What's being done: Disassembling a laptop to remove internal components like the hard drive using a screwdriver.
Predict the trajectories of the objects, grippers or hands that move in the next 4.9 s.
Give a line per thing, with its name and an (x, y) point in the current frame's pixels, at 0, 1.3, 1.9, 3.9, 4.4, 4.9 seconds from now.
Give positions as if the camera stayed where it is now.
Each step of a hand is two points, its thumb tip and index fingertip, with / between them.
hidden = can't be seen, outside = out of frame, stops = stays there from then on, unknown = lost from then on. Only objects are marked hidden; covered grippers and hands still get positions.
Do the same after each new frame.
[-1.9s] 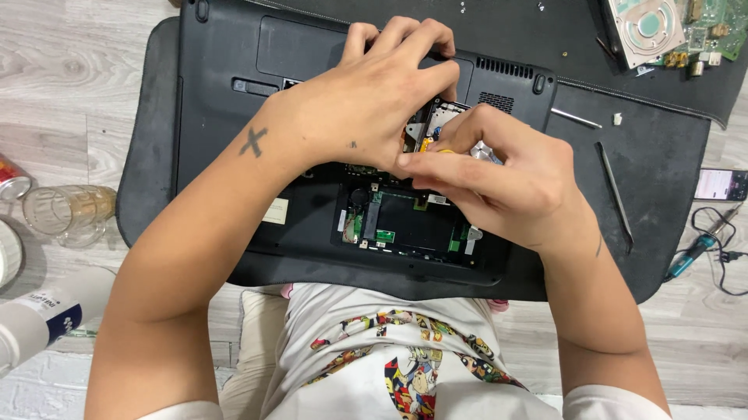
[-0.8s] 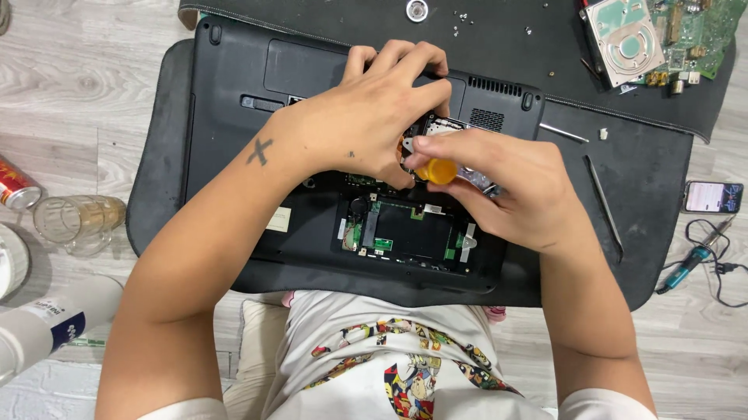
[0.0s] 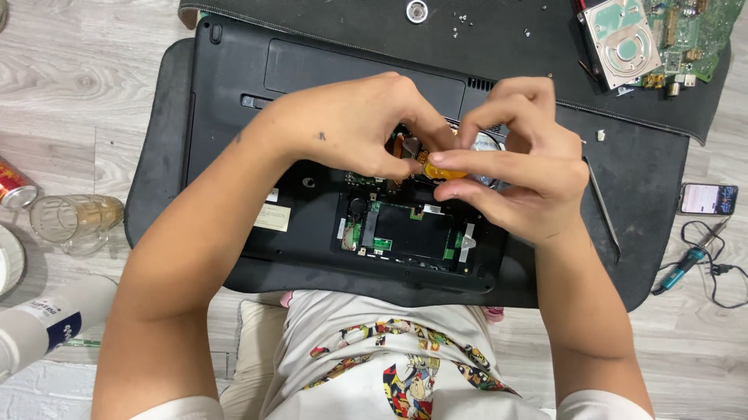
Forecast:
yellow-handled screwdriver: (442, 168) (439, 152) (429, 153) (745, 33) (736, 38) (677, 48)
left hand: (418, 168)/(444, 171) (430, 179)/(419, 159) (402, 166)/(398, 157) unknown
right hand: (437, 184)/(436, 154) (430, 181)/(438, 146) (421, 170)/(415, 131) outside outside (617, 51)/outside

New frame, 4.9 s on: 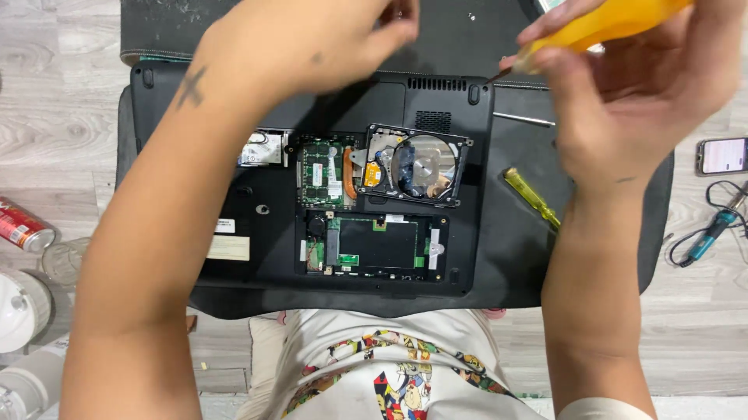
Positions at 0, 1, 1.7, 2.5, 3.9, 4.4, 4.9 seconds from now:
opened hard drive with exposed platter: (414, 166) (411, 168) (408, 171) (401, 168) (392, 170) (392, 170) (407, 170)
yellow-handled screwdriver: (590, 29) (404, 131) (401, 136) (393, 132) (397, 138) (398, 130) (442, 111)
left hand: (395, 52)/(388, 54) (371, 211)/(378, 123) (372, 206)/(377, 124) (371, 207)/(390, 118) (341, 131)/(341, 134) (374, 148)/(375, 137) (388, 154)/(377, 154)
right hand: (537, 37)/outside (374, 149)/(393, 104) (377, 134)/(388, 120) (396, 133)/(380, 103) (393, 148)/(393, 114) (390, 132)/(385, 100) (434, 109)/(446, 69)

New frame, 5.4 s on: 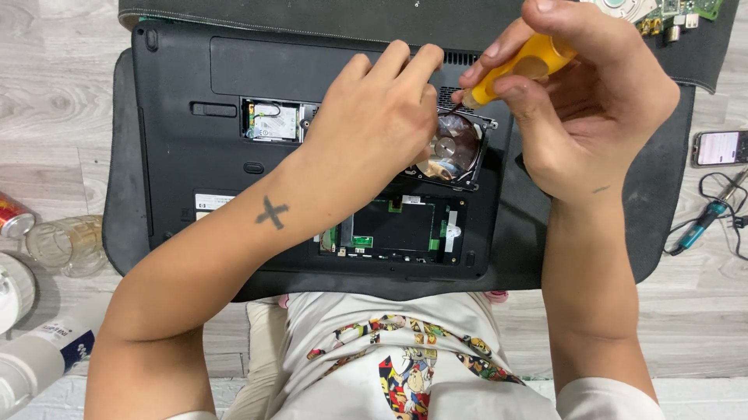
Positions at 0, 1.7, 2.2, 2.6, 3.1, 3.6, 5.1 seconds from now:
yellow-handled screwdriver: (517, 70) (717, 7) (698, 11) (674, 11) (618, 18) (596, 26) (572, 44)
right hand: (506, 68)/(535, 16) outside outside outside outside outside (611, 3)/outside

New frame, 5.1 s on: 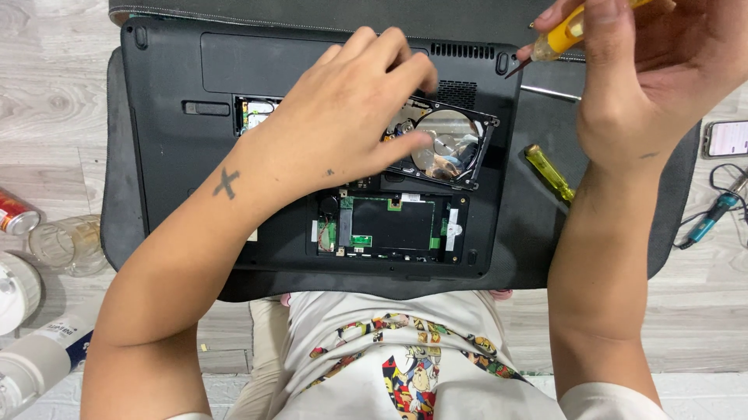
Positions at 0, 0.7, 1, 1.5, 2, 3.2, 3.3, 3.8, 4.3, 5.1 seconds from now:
opened hard drive with exposed platter: (435, 142) (438, 145) (437, 146) (458, 148) (461, 143) (473, 190) (471, 187) (465, 176) (457, 115) (448, 117)
yellow-handled screwdriver: (566, 33) (559, 40) (556, 41) (557, 42) (558, 43) (546, 12) (541, 37) (529, 66) hidden hidden
left hand: (428, 150)/(421, 98) (411, 183)/(452, 128) (412, 179)/(443, 129) (436, 138)/(440, 124) (435, 145)/(440, 117) (453, 233)/(486, 103) (454, 229)/(486, 101) (448, 227)/(477, 78) (449, 144)/(487, 40) (460, 147)/(478, 27)
right hand: outside outside outside outside (603, 1)/outside (531, 32)/outside (532, 47)/(534, 9) (535, 71)/(536, 41) (504, 119)/(492, 90) (489, 108)/(483, 106)

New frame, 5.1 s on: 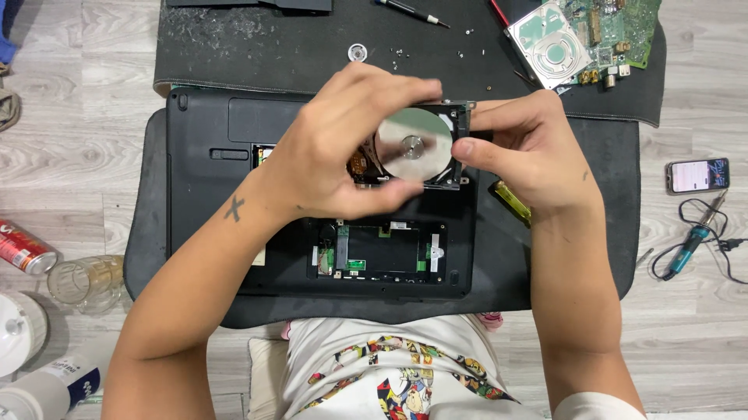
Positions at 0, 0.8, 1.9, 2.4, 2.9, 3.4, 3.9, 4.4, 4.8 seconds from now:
opened hard drive with exposed platter: (407, 147) (399, 148) (425, 162) (424, 168) (413, 166) (428, 170) (429, 174) (424, 175) (405, 147)
yellow-handled screwdriver: hidden (497, 141) (497, 141) (497, 141) (497, 141) (497, 141) (497, 141) (497, 141) (493, 124)
translucent yellow-green tester screwdriver: (514, 204) (514, 204) (514, 204) (511, 197) (522, 204) (617, 192) (542, 215) (539, 221) (539, 221)
left hand: (424, 173)/(428, 91) (416, 155)/(412, 127) (413, 145)/(421, 117) (407, 152)/(420, 123) (407, 149)/(419, 118) (416, 150)/(422, 113) (419, 153)/(423, 118) (425, 151)/(427, 115) (508, 162)/(506, 169)
right hand: (450, 147)/(447, 146) (469, 141)/(458, 127) (544, 162)/(541, 161) (517, 206)/(517, 198) (531, 214)/(527, 198) (632, 177)/(631, 168) (528, 203)/(533, 173) (519, 144)/(521, 140) (530, 142)/(524, 135)

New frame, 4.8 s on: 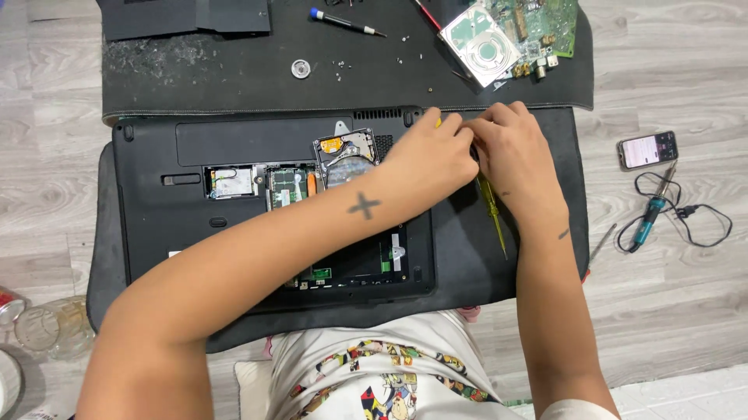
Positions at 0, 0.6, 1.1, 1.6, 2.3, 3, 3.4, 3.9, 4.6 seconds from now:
yellow-handled screwdriver: (439, 123) hidden hidden (392, 102) (418, 172) (371, 170) (334, 135) (347, 133) (350, 126)
long silver screwdriver shaft: (467, 121) hidden hidden (547, 127) (519, 169) (463, 157) (419, 99) (420, 94) (415, 85)
left hand: (458, 157)/(457, 164) (512, 150)/(530, 152) (474, 88)/(471, 98) (420, 126)/(446, 131) (435, 188)/(445, 140) (400, 186)/(399, 137) (373, 142)/(355, 88) (375, 141)/(364, 88) (374, 143)/(366, 79)
right hand: (478, 136)/(471, 130) (485, 139)/(483, 127) (497, 136)/(488, 121) (581, 141)/(565, 137) (474, 170)/(492, 171) (412, 164)/(419, 161) (382, 121)/(384, 108) (389, 101)/(387, 113) (394, 94)/(381, 115)

